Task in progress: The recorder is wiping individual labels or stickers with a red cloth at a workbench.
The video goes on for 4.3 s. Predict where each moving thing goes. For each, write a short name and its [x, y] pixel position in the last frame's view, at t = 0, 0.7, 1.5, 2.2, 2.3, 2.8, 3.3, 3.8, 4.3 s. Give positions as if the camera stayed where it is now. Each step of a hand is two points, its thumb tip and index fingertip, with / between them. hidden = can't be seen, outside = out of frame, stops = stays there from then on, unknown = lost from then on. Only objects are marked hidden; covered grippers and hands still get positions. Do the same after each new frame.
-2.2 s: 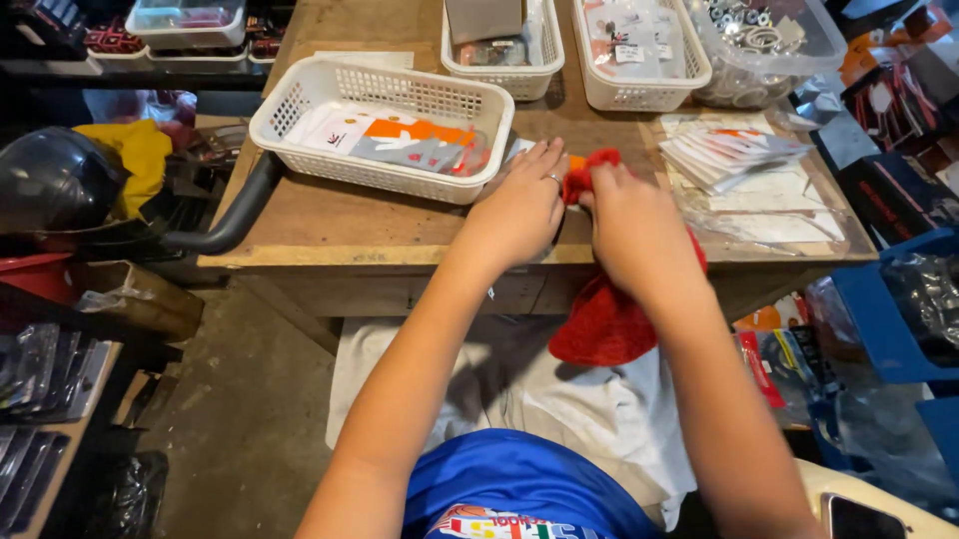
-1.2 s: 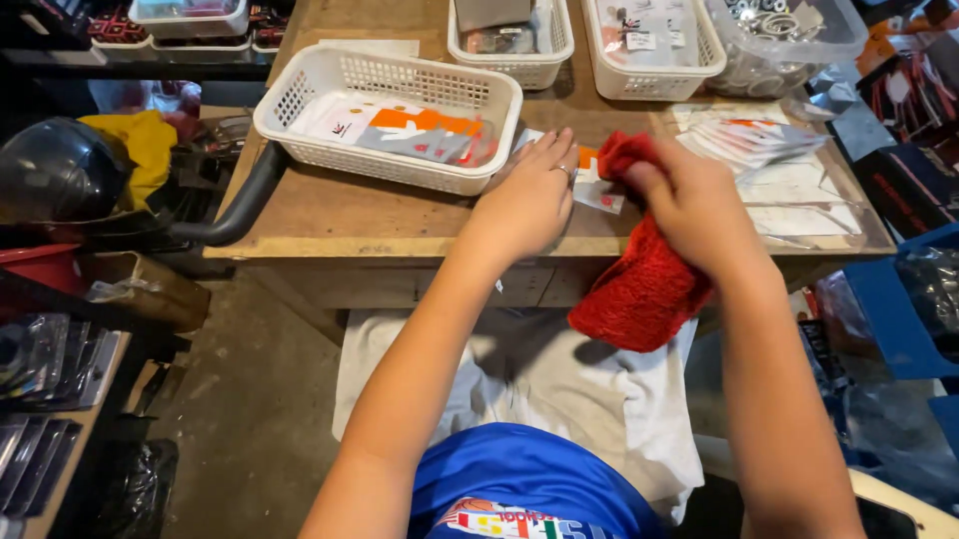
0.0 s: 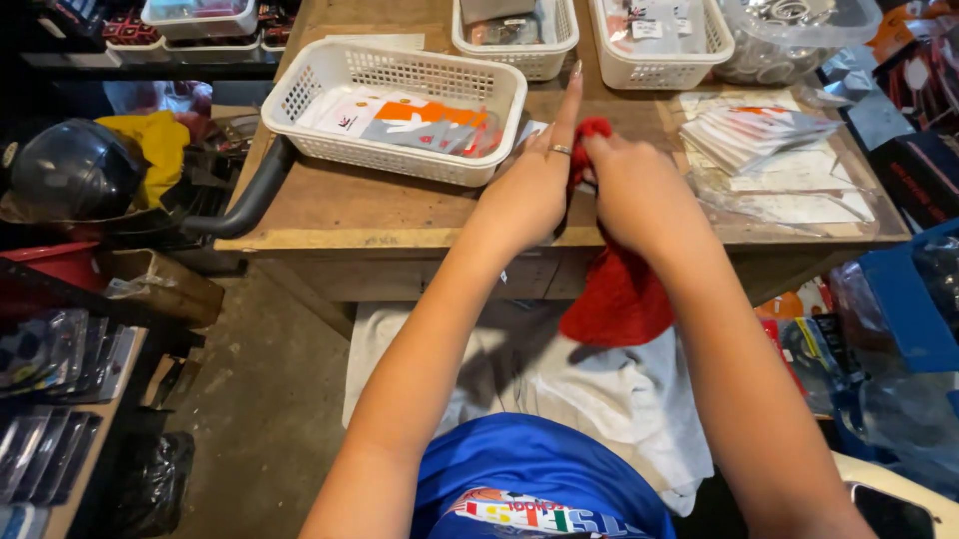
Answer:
red cloth: [617, 277] [606, 297] [619, 290] [622, 286] [632, 281] [634, 279] [650, 274] [652, 291] [652, 285]
left hand: [565, 169]/[574, 79] [567, 181]/[575, 83] [569, 188]/[576, 84] [565, 177]/[575, 90] [573, 169]/[577, 87] [568, 178]/[576, 90] [554, 178]/[582, 94] [559, 188]/[596, 149] [564, 187]/[595, 153]
right hand: [599, 175]/[600, 161] [616, 223]/[600, 187] [610, 204]/[590, 175] [637, 223]/[582, 194] [621, 189]/[589, 158] [627, 182]/[594, 162] [638, 182]/[599, 157] [646, 201]/[622, 174] [660, 199]/[637, 175]

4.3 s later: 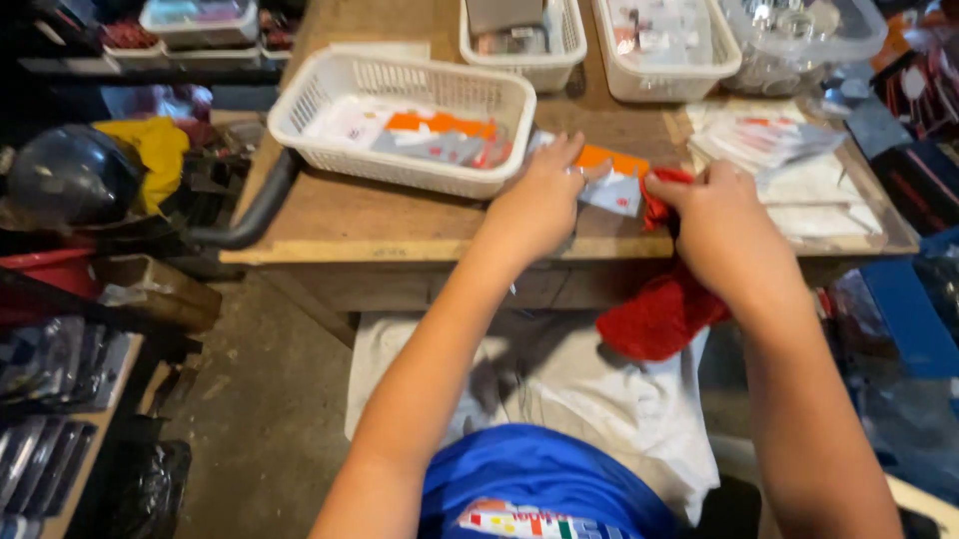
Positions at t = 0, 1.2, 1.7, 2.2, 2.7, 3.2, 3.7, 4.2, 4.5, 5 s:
red cloth: [664, 296] [662, 298] [661, 303] [655, 296] [637, 312] [657, 303] [665, 298] [665, 301] stops
right hand: [672, 210]/[648, 186] [672, 202]/[647, 168] [667, 197]/[649, 168] [697, 218]/[667, 175] [662, 214]/[637, 185] [666, 207]/[638, 165] [670, 201]/[644, 158] [675, 207]/[645, 171] stops

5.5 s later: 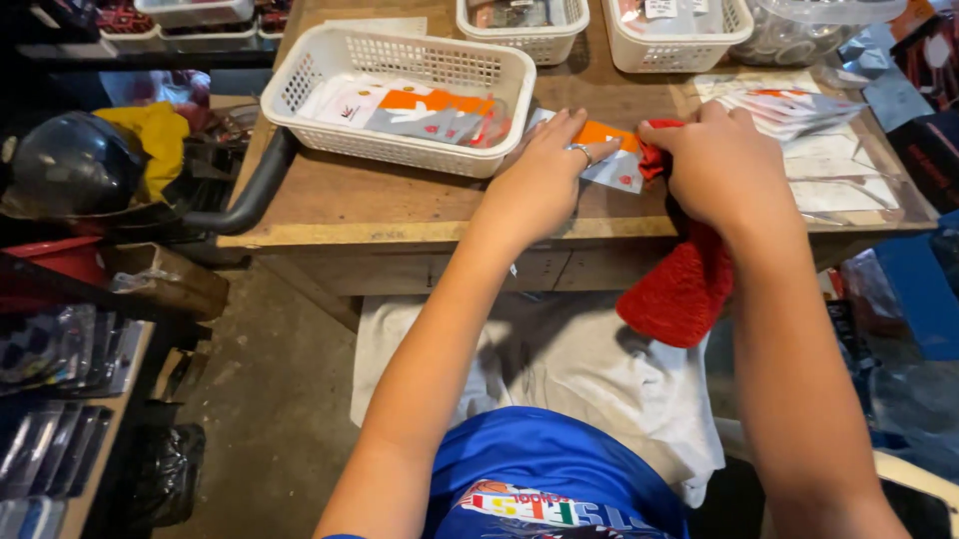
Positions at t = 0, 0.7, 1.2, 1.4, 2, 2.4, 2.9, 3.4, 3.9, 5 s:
red cloth: [683, 277] [685, 283] [693, 289] [690, 274] [674, 271] [652, 314] [658, 286] [644, 279] [640, 299] [663, 265]
left hand: [574, 177]/[611, 141] [573, 176]/[610, 138] [574, 172]/[608, 140] [577, 172]/[612, 137] [566, 177]/[604, 130] [574, 169]/[596, 128] [575, 159]/[596, 120] [599, 173]/[601, 82] [573, 161]/[578, 76] [571, 157]/[578, 82]
right hand: [674, 159]/[645, 128] [701, 206]/[644, 172] [696, 208]/[645, 169] [693, 194]/[649, 156] [672, 184]/[627, 137] [662, 220]/[638, 174] [651, 169]/[637, 137] [625, 158]/[627, 124] [648, 195]/[626, 166] [658, 156]/[627, 126]

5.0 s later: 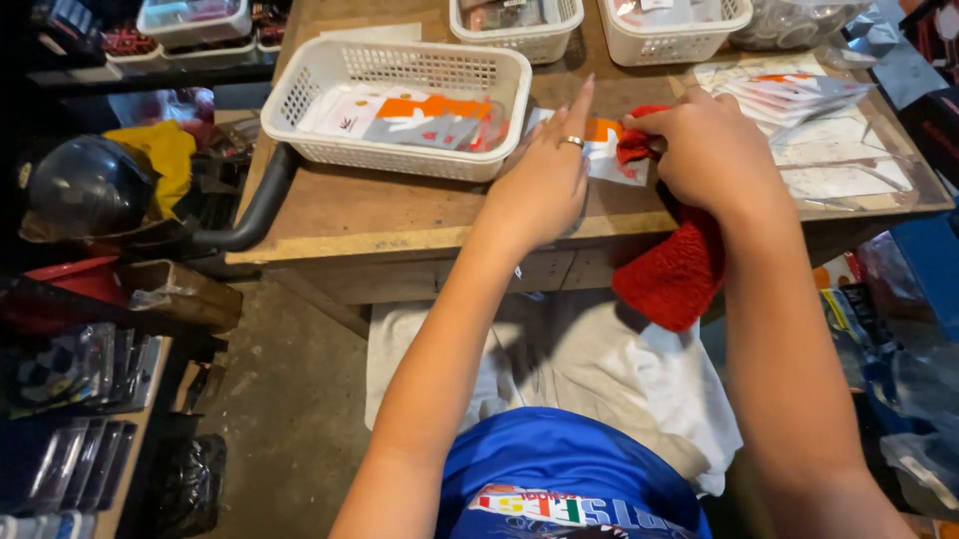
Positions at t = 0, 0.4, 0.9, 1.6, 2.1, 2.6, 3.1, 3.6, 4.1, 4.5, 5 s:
red cloth: [674, 262] [647, 297] [671, 273] [673, 263] [669, 294] [669, 293] [669, 292] [650, 291] [677, 285] [648, 304] [643, 281]
orange and grey sticker packet: [599, 150] [599, 150] [599, 150] [599, 150] [599, 150] [623, 185] [616, 175] [611, 167] [625, 168] stops
left hand: [577, 159]/[581, 84] [574, 163]/[579, 85] [576, 164]/[580, 85] [575, 164]/[580, 89] [586, 175]/[617, 147] [607, 210]/[643, 152] [621, 202]/[620, 150] [606, 177]/[622, 150] [624, 164]/[619, 159] [627, 193]/[627, 162] [620, 191]/[624, 155]
right hand: [664, 153]/[632, 125] [669, 213]/[637, 168] [671, 161]/[640, 124] [662, 155]/[638, 125] [700, 216]/[683, 183] [703, 218]/[686, 180] [700, 214]/[689, 176] [663, 189]/[654, 154] [703, 182]/[692, 169] [675, 212]/[678, 161] [672, 212]/[667, 179]

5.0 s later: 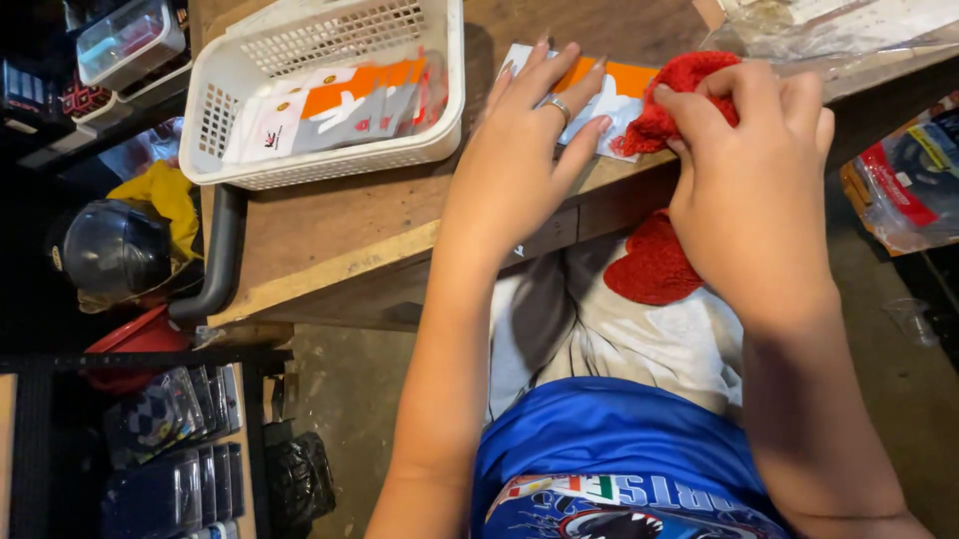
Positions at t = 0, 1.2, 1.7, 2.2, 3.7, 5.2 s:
red cloth: [659, 240] [655, 131] [655, 70] [649, 93] [708, 269] [610, 178]
left hand: [603, 128]/[598, 76] [598, 124]/[582, 74] [596, 124]/[579, 80] [587, 119]/[583, 81] [574, 121]/[572, 76] [561, 127]/[559, 77]
right hand: [679, 138]/[662, 95] [682, 151]/[650, 111] [662, 130]/[647, 88] [641, 150]/[630, 97] [687, 116]/[655, 70] [639, 198]/[607, 152]

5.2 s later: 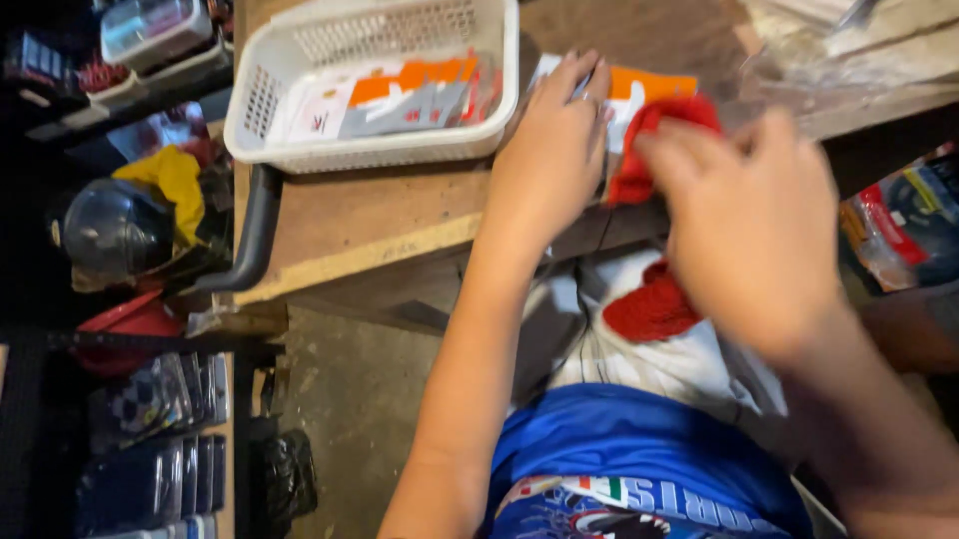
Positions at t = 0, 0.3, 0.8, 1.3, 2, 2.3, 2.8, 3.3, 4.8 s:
red cloth: [652, 165] [685, 229] [695, 225] [768, 231] [736, 237] [752, 213] [736, 214] [747, 223] [716, 112]
left hand: [601, 117]/[603, 69] [605, 110]/[606, 63] [604, 114]/[603, 67] [632, 132]/[599, 71] [635, 136]/[606, 71] [636, 138]/[607, 73] [632, 137]/[603, 73] [629, 137]/[603, 71] [635, 131]/[608, 70]
right hand: [680, 185]/[651, 140] [686, 109]/[661, 60] [698, 102]/[662, 62] [828, 139]/[778, 84] [761, 137]/[699, 96] [793, 148]/[720, 125] [771, 145]/[695, 96] [746, 112]/[685, 80] [686, 170]/[680, 116]

